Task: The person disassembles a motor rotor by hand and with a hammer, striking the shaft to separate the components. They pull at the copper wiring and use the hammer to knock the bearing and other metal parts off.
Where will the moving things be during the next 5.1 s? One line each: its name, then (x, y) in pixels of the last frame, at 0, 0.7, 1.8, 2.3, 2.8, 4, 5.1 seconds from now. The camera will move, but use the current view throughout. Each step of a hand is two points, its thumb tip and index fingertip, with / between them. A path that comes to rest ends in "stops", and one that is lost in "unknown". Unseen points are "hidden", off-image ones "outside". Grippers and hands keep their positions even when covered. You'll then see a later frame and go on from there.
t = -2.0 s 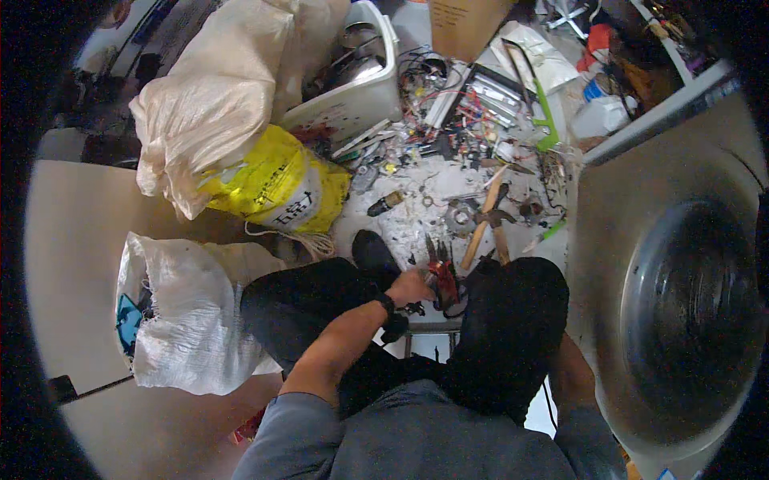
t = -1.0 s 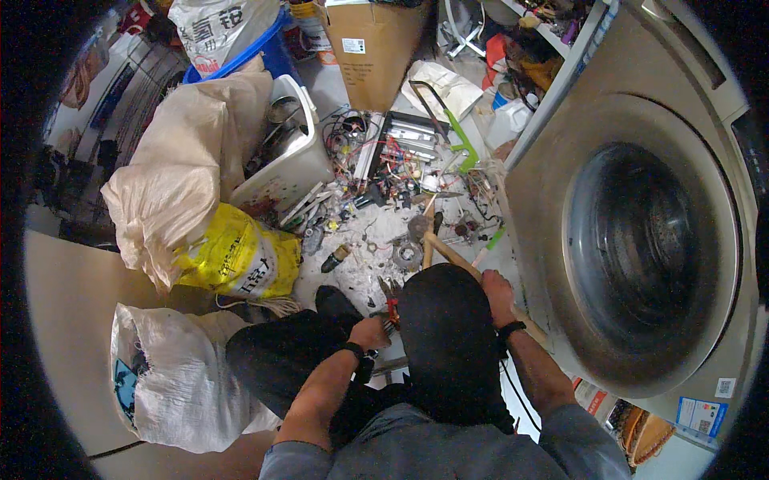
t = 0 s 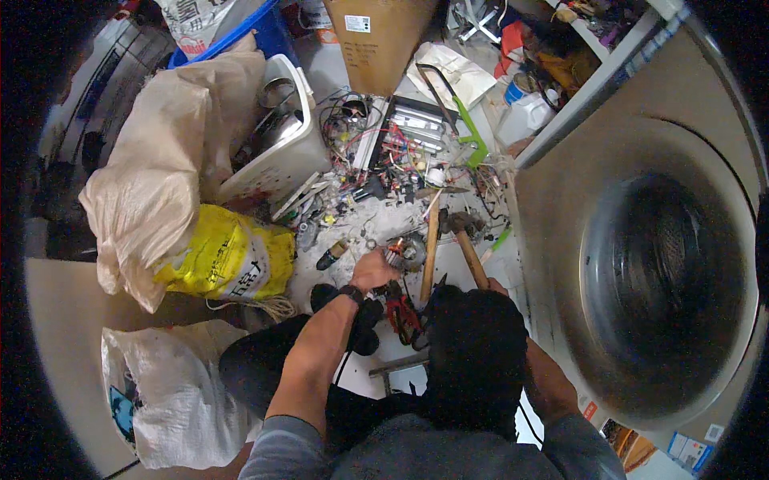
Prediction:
motor rotor with copper windings: (392, 258) (387, 210) (399, 208) (410, 212) (408, 207) (410, 209) (415, 208)
claw hammer with wooden handle: (472, 259) (438, 229) (440, 222) (451, 220) (447, 214) (452, 194) (469, 173)
left hand: (398, 275)/(384, 263) (390, 219)/(381, 216) (401, 220)/(394, 215) (419, 220)/(407, 222) (418, 218)/(408, 222) (419, 217)/(406, 219) (424, 218)/(412, 218)
right hand: (476, 288)/(480, 288) (440, 255)/(450, 253) (449, 247)/(458, 242) (458, 249)/(468, 242) (453, 244)/(463, 237) (452, 225)/(463, 217) (458, 204)/(470, 195)

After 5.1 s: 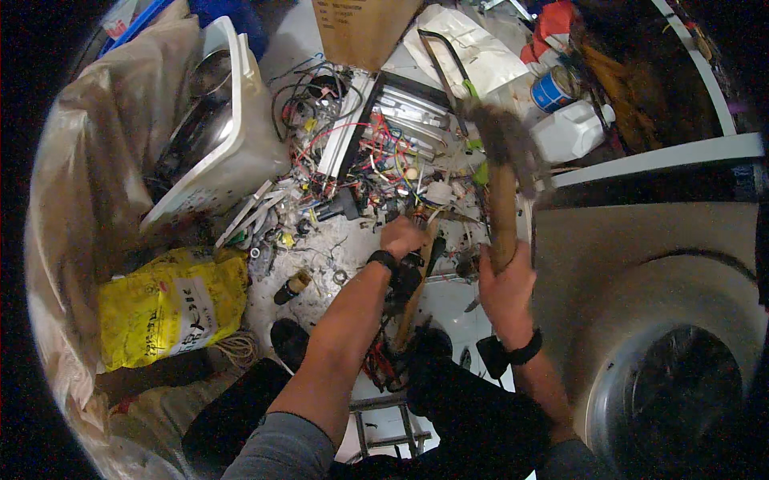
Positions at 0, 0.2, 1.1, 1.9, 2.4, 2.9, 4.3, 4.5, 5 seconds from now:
motor rotor with copper windings: (417, 223) (407, 223) (420, 227) (426, 231) (389, 229) (422, 234) (271, 476) (257, 476) outside
claw hammer with wooden handle: (502, 210) (440, 239) (452, 248) (465, 248) (417, 248) (462, 255) hidden hidden hidden
left hand: (427, 239)/(411, 235) (412, 230)/(400, 224) (428, 238)/(411, 229) (433, 245)/(420, 237) (400, 241)/(386, 233) (424, 238)/(411, 230) outside/(246, 442) outside/(221, 441) outside/(202, 464)
right hand: (480, 254)/(499, 244) (451, 276)/(462, 265) (458, 284)/(473, 276) (467, 290)/(482, 282) (437, 296)/(447, 285) (467, 285)/(478, 276) (447, 350)/(452, 331) (462, 353)/(466, 334) outside

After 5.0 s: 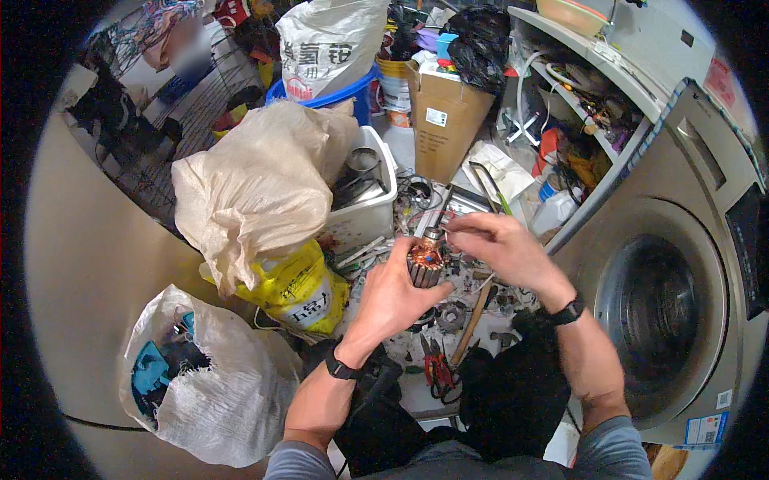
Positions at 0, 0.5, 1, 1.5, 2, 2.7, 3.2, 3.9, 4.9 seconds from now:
motor rotor with copper windings: (424, 270) (416, 283) (417, 276) (415, 285) (415, 300) (424, 317) (426, 315) (434, 305) (421, 287)
left hand: (449, 288)/(418, 246) (442, 299)/(414, 259) (432, 292)/(409, 256) (422, 305)/(412, 274) (431, 328)/(435, 287) (429, 352)/(449, 316) (412, 334)/(449, 308) (449, 328)/(457, 293) (440, 308)/(414, 278)
right hand: (460, 242)/(455, 232) (428, 253)/(423, 243) (430, 261)/(430, 242) (431, 263)/(430, 250) (429, 265)/(416, 258) (432, 284)/(422, 277) (436, 269)/(425, 264) (442, 273)/(431, 266) (434, 280)/(424, 265)

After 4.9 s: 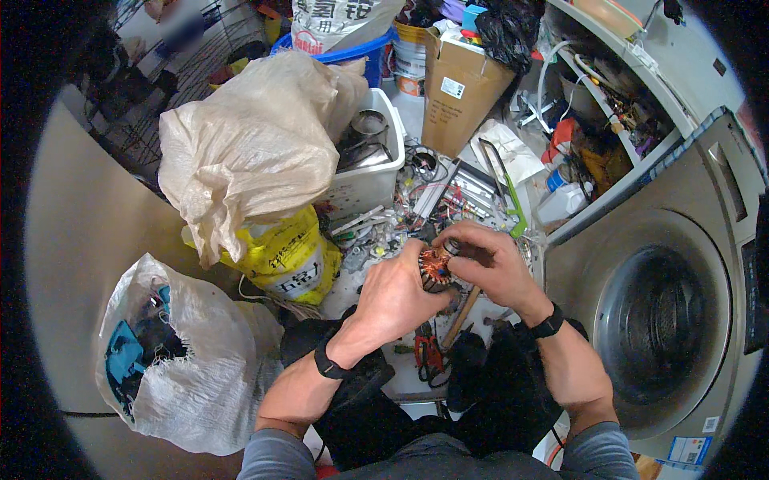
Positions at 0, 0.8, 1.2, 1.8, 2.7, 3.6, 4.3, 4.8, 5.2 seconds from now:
motor rotor with copper windings: (433, 270) (425, 259) (428, 262) (449, 272) (452, 277) (428, 260) (432, 272) (433, 277) (433, 278)
left hand: (452, 295)/(426, 259) (414, 269)/(412, 233) (416, 267)/(419, 229) (451, 299)/(452, 251) (465, 305)/(456, 271) (428, 277)/(421, 244) (441, 294)/(417, 264) (447, 302)/(426, 272) (447, 306)/(436, 279)
right hand: (451, 264)/(440, 246) (441, 267)/(437, 239) (438, 265)/(448, 244) (465, 248)/(472, 246) (470, 231)/(470, 255) (448, 270)/(447, 241) (452, 264)/(449, 246) stops

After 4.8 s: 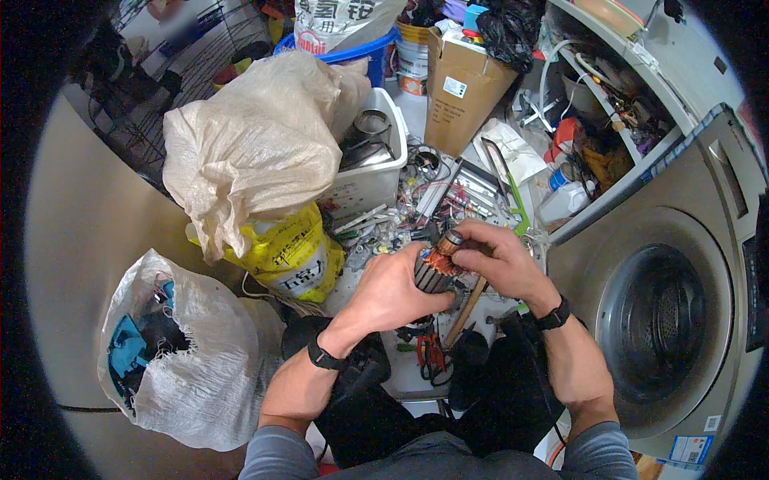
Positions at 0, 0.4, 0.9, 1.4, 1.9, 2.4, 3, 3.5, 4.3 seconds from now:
motor rotor with copper windings: (434, 272) (435, 274) (437, 277) (439, 284) (446, 290) (448, 286) (444, 285) (446, 292) (450, 300)
left hand: (448, 297)/(427, 268) (448, 301)/(437, 275) (455, 306)/(453, 278) (448, 307)/(463, 280) (452, 307)/(472, 283) (459, 302)/(474, 281) (461, 296)/(466, 280) (452, 301)/(472, 282) (435, 293)/(480, 284)
right hand: (455, 260)/(450, 244) (456, 257)/(452, 242) (458, 255)/(458, 248) (462, 250)/(460, 249) (465, 251)/(464, 252) (467, 249)/(464, 248) (465, 247)/(461, 246) (466, 241)/(455, 242) (467, 244)/(452, 238)

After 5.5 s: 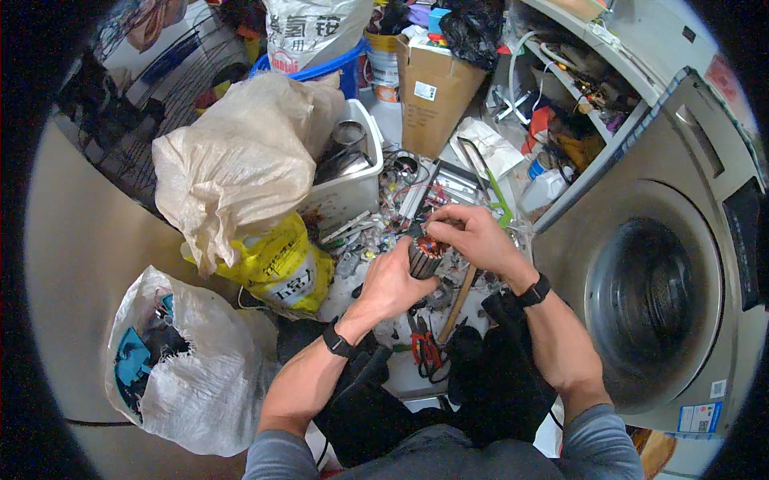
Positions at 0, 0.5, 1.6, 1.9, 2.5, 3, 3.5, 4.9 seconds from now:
motor rotor with copper windings: (425, 258) (431, 268) (448, 258) (454, 260) stops
claw hammer with wooden handle: hidden hidden (487, 346) (491, 346) (497, 315) (491, 263) (485, 259) (490, 232)
left hand: (434, 279)/(413, 249) (434, 287)/(419, 266) (441, 263)/(439, 258) (447, 265)/(444, 260) (446, 263)/(444, 256) (447, 262)/(447, 257) (449, 265)/(448, 258) (447, 270)/(447, 262)
right hand: (433, 226)/(434, 222) (519, 289)/(519, 291) (479, 361)/(490, 354) (487, 353)/(494, 354) (496, 327)/(505, 326) (492, 281)/(500, 272) (490, 278)/(496, 264) (491, 257)/(500, 243)

